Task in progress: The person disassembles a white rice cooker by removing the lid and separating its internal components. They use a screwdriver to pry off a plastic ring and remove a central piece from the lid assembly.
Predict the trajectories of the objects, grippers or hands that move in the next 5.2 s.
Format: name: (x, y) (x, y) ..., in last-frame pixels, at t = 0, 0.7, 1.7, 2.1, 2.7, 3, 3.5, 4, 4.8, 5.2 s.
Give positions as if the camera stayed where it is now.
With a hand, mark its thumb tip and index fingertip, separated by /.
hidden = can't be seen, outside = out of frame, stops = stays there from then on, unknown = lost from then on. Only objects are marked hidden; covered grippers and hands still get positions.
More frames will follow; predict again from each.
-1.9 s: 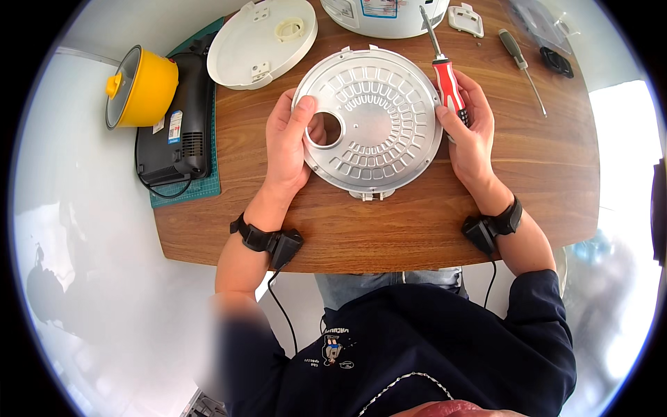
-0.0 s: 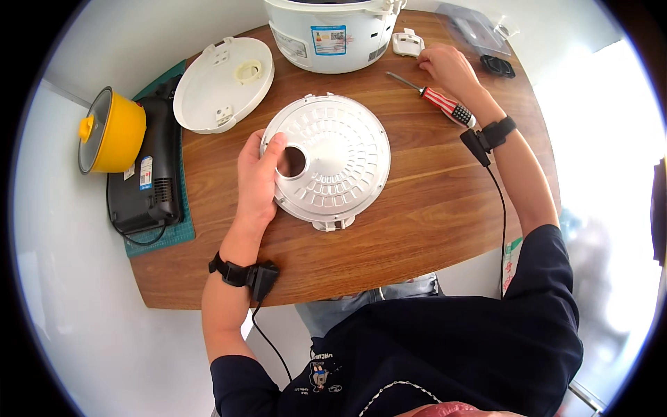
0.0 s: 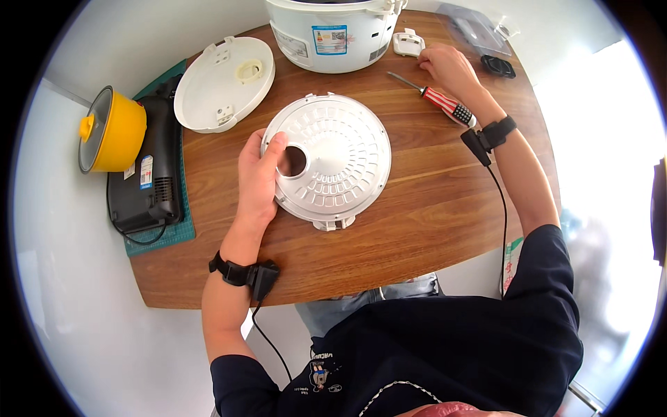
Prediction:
left hand: (281, 133)/(283, 135) (290, 131)/(291, 135) (294, 128)/(295, 128) (294, 125)/(296, 127) stops
right hand: (425, 64)/(423, 62) (319, 94)/(316, 92) (321, 89)/(320, 87) (325, 86)/(321, 85) (327, 85)/(326, 83) (326, 84)/(324, 81) (323, 89)/(317, 87) (329, 89)/(325, 85) (334, 85)/(335, 82) (333, 85)/(335, 81)

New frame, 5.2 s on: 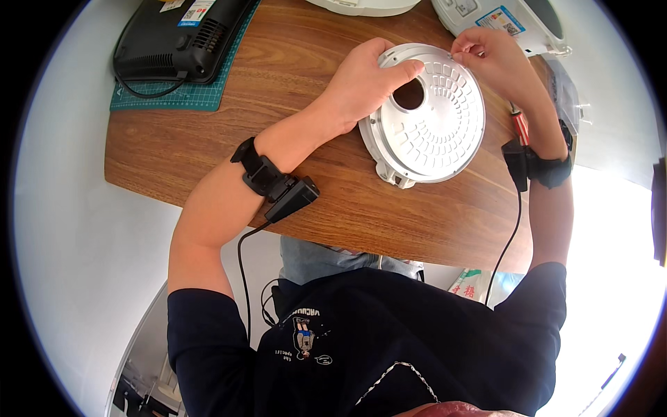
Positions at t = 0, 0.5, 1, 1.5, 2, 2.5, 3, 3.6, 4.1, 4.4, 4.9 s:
round metal inner lid with white plastic rim: (422, 114) (422, 113) (421, 115) (423, 114) (423, 114) (425, 114) (425, 115) (424, 118) (425, 114) (424, 109) (417, 92)
left hand: (425, 65)/(411, 65) (426, 67)/(412, 66) (425, 66)/(412, 65) (423, 64)/(410, 65) (423, 64)/(410, 64) (420, 62)/(408, 64) (416, 63)/(408, 65) (415, 64)/(407, 67) (415, 59)/(405, 63) (409, 52)/(400, 59) (390, 31)/(390, 44)
right hand: (458, 55)/(458, 52) (459, 53)/(460, 53) (454, 53)/(456, 52) (454, 55)/(453, 52) (454, 54)/(452, 52) (455, 53)/(452, 51) (466, 69)/(457, 54) (459, 69)/(452, 56) (492, 70)/(486, 60) (493, 79)/(480, 67) (475, 91)/(483, 64)

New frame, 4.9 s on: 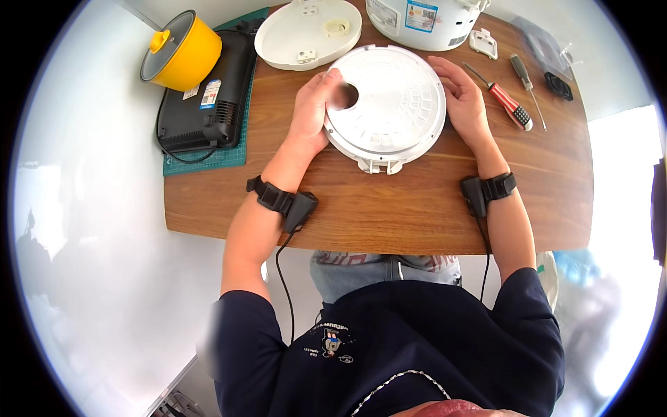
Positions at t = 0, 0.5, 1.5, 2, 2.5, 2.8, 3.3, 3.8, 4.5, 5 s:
round metal inner lid with white plastic rim: (385, 107) (385, 109) (397, 117) (391, 125) (385, 134) (383, 136) (429, 152) (453, 78) (427, 71) (425, 99)
white plastic outer lid: (307, 33) (307, 33) (307, 33) (307, 33) (307, 33) (307, 33) (307, 33) (304, 33) (321, 86) (328, 104)
left hand: (337, 69)/(346, 78) (335, 70)/(346, 81) (333, 74)/(341, 80) (359, 75)/(371, 68) (355, 89)/(359, 86) (346, 88)/(350, 84) (381, 73)/(381, 68) (346, 63)/(344, 45) (346, 146)/(351, 135) (370, 178)/(365, 162)
right hand: (438, 85)/(431, 57) (434, 91)/(425, 63) (440, 91)/(430, 70) (432, 100)/(420, 78) (425, 111)/(407, 87) (424, 110)/(402, 88) (466, 126)/(459, 100) (489, 94)/(479, 90) (468, 94)/(457, 103) (469, 113)/(459, 116)

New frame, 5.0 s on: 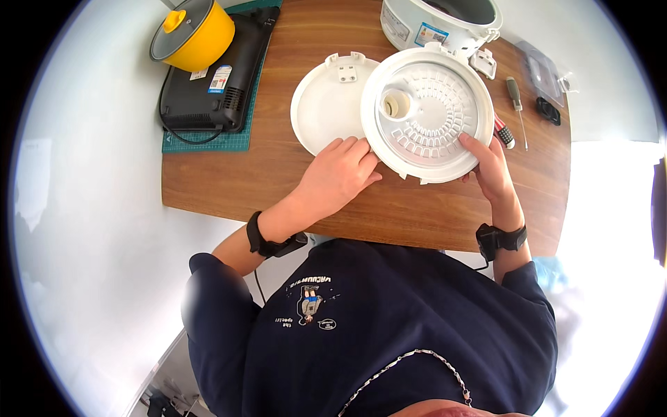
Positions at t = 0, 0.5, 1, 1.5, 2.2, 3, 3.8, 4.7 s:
round metal inner lid with white plastic rim: (427, 114) (413, 116) (382, 94) (368, 102) (364, 104) (363, 108) (384, 82) (428, 105)
white plastic outer lid: (342, 107) (345, 113) (345, 127) (358, 122) (349, 108) stops
left hand: (371, 177)/(370, 165) (340, 137)/(331, 118) (300, 73)/(307, 63) (318, 84)/(317, 66) (312, 85)/(315, 68) (298, 80)/(312, 65) (306, 92)/(336, 75) (415, 147)/(413, 112)
right hand: (463, 135)/(454, 133) (452, 131)/(442, 135) (422, 100)/(417, 115) (400, 108)/(403, 107) (415, 92)/(420, 83) (415, 96)/(418, 89) (451, 85)/(450, 77) (442, 100)/(431, 105)

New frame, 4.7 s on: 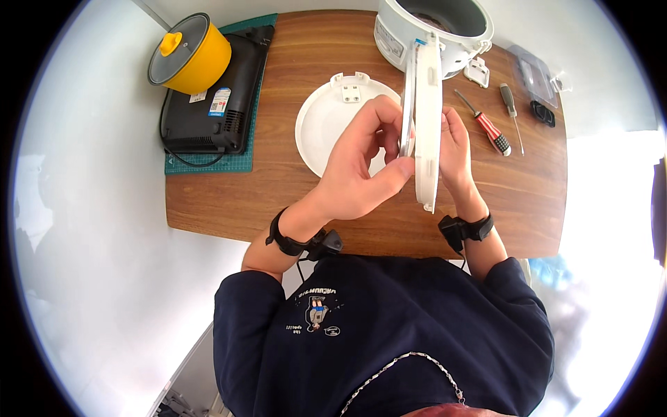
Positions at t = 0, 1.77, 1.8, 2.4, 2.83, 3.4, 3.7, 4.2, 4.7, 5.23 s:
round metal inner lid with white plastic rim: (422, 120) (440, 146) stops
red and white flag-pattern screwdriver: (488, 127) (534, 176) (533, 184) (508, 187) (510, 189) (507, 188) (507, 187) (504, 187) (509, 186) (507, 191)
left hand: (412, 164)/(408, 130) (428, 194)/(435, 181) (428, 193)/(434, 179) (438, 194)/(432, 181) stops
right hand: (436, 113)/(426, 118) (543, 174)/(558, 161) (541, 179)/(558, 165) (505, 178)/(526, 163) (507, 179)/(529, 164) (500, 182)/(516, 164) (499, 184)/(515, 163) (502, 183)/(510, 165) (501, 181)/(514, 160) (497, 188)/(513, 165)

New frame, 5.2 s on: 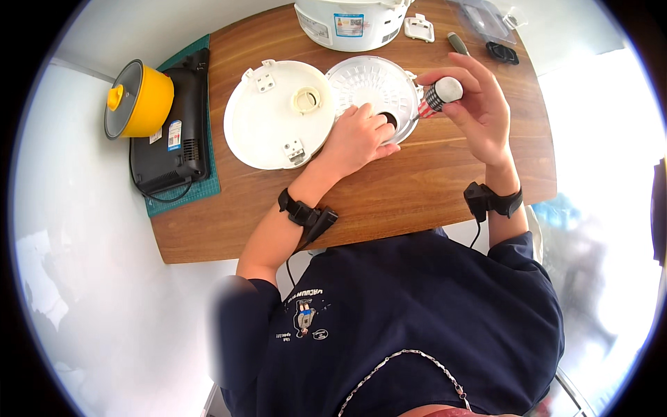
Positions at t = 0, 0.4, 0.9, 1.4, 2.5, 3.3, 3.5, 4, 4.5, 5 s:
red and white flag-pattern screwdriver: (436, 99) (437, 92) (444, 91) (443, 87) (443, 89) (498, 92) (494, 96) (468, 113) (464, 80) (467, 86)
left hand: (393, 149)/(381, 137) (394, 149)/(383, 137) (394, 148)/(382, 137) (394, 149)/(382, 136) (411, 121)/(407, 111) (410, 116)/(411, 111) (412, 114)/(412, 110) (431, 93)/(428, 100) (402, 138)/(389, 122) (384, 151)/(382, 127)
right hand: (436, 107)/(440, 75) (432, 101)/(442, 67) (449, 87)/(449, 58) (436, 92)/(451, 53) (447, 94)/(451, 59) (517, 98)/(528, 69) (514, 99)/(523, 70) (442, 108)/(448, 101) (453, 78)/(455, 76) (456, 77)/(457, 59)

